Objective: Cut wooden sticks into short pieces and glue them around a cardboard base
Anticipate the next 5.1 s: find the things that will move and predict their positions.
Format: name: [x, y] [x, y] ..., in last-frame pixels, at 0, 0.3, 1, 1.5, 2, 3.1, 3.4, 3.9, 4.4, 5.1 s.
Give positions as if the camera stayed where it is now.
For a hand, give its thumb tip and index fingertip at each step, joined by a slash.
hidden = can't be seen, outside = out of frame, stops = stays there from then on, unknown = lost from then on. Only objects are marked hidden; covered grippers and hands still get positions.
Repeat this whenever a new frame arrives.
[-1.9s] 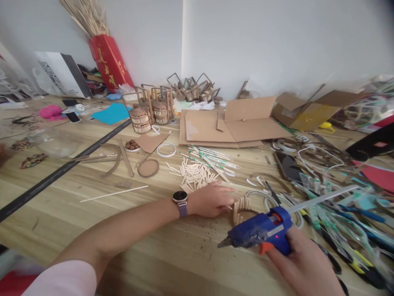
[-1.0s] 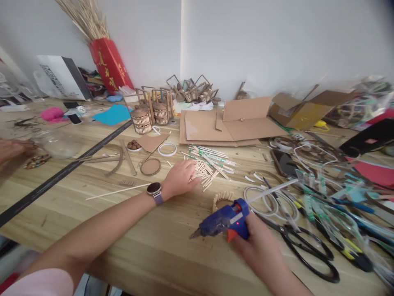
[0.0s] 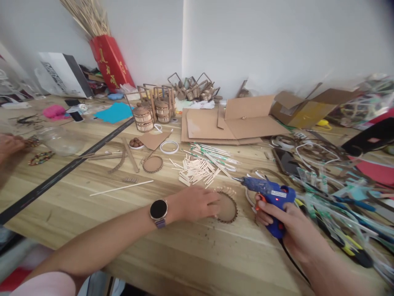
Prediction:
blue hot glue gun: [271, 195] [263, 199] [256, 203] [258, 204] [238, 221] [232, 227] [232, 226] [231, 228] [242, 218] [225, 195]
round cardboard base rimmed with sticks: [224, 206] [210, 196] [207, 211] [199, 192] [197, 194] [198, 195] [198, 195] [198, 195] [200, 198] [195, 195]
short wooden stick: hidden hidden [206, 237] [198, 203] [187, 191] hidden hidden hidden hidden [188, 217]
left hand: [217, 214]/[214, 209] [205, 201]/[204, 202] [204, 230]/[198, 231] [195, 199]/[191, 202] [190, 190]/[188, 195] [196, 210]/[196, 172] [197, 210]/[196, 173] [197, 212]/[194, 189] [199, 215]/[192, 194] [191, 217]/[192, 220]
right hand: [255, 200]/[256, 205] [246, 206]/[246, 208] [241, 210]/[244, 211] [241, 208]/[245, 212] [227, 226]/[223, 225] [223, 228]/[225, 230] [222, 228]/[224, 230] [222, 229]/[225, 232] [229, 218]/[232, 219] [231, 212]/[226, 206]

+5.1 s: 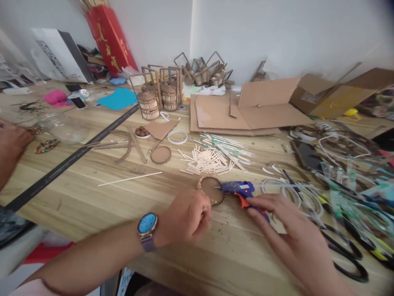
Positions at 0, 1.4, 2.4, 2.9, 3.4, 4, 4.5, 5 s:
blue hot glue gun: [243, 192] [238, 189] [238, 189] [241, 191] [260, 184] [252, 207] [246, 210] [245, 210]
round cardboard base rimmed with sticks: [211, 191] [209, 191] [213, 192] [210, 189] [209, 189] [205, 182] stops
short wooden stick: [203, 215] [216, 203] [218, 203] hidden hidden hidden hidden hidden
left hand: [207, 214]/[209, 218] [216, 209]/[215, 170] [216, 206]/[216, 171] [210, 204]/[212, 168] [209, 204]/[213, 168] [205, 196]/[207, 161] stops
right hand: [251, 211]/[245, 204] [218, 204]/[215, 206] [224, 201]/[224, 193] [240, 203]/[243, 201] [246, 196]/[252, 196] [242, 215]/[238, 214] [236, 215]/[233, 214] [234, 217]/[232, 212]

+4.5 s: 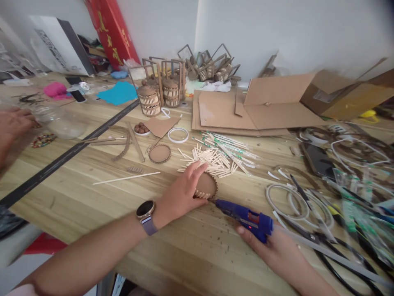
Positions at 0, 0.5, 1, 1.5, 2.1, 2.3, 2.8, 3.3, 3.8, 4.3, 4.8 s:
blue hot glue gun: [249, 219] [247, 219] [247, 219] [254, 204] [250, 206] [250, 206] [250, 206] [250, 206] [250, 206] [250, 206] [247, 202]
short wooden stick: hidden hidden hidden hidden hidden hidden [222, 197] [213, 201] [212, 200] hidden hidden
right hand: [237, 223]/[233, 221] [235, 225]/[233, 218] [234, 226]/[233, 219] [254, 206]/[253, 222] [236, 174]/[227, 173] [235, 171]/[229, 175] [225, 195]/[224, 201] [218, 200]/[214, 205] [214, 195]/[216, 203] [214, 195]/[217, 203] [248, 195]/[259, 208]

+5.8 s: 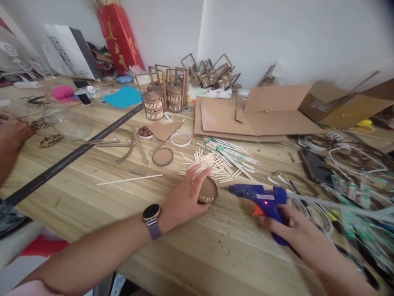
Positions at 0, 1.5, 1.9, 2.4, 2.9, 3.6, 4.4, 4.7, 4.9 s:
blue hot glue gun: [265, 200] [249, 214] [249, 214] [251, 211] [246, 203] [246, 209] [246, 209] hidden hidden
short wooden stick: hidden hidden hidden hidden hidden hidden [225, 196] [217, 203] [215, 204]
right hand: [254, 212]/[256, 212] [238, 221]/[234, 222] [238, 220]/[233, 219] [238, 217]/[235, 215] [248, 205]/[249, 218] [229, 179]/[226, 184] [227, 193]/[223, 198] [219, 201]/[221, 208] [215, 202]/[219, 208]

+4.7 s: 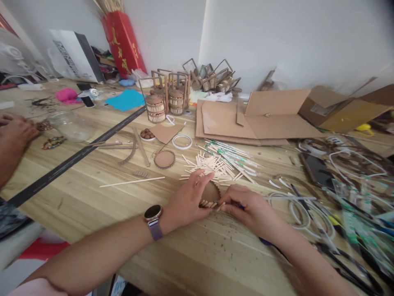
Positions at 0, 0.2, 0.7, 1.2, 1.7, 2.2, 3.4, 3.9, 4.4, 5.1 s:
blue hot glue gun: hidden hidden hidden hidden [248, 209] [247, 207] [259, 222] [254, 222] stops
right hand: [221, 203]/[223, 211] [217, 204]/[221, 211] [218, 199]/[220, 205] [217, 199]/[224, 208] [239, 203]/[242, 202] [250, 222]/[252, 224] [242, 222]/[238, 221] [237, 222]/[232, 217] stops

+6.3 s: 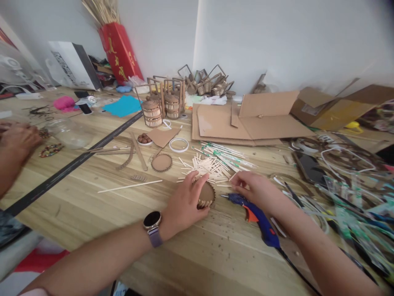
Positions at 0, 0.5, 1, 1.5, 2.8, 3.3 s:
short wooden stick: hidden hidden hidden [233, 179] [212, 205] [212, 204]
right hand: [237, 186]/[235, 189] [230, 183]/[223, 182] [231, 184]/[225, 184] [235, 185]/[231, 188] [214, 203]/[214, 209] [213, 204]/[215, 209]

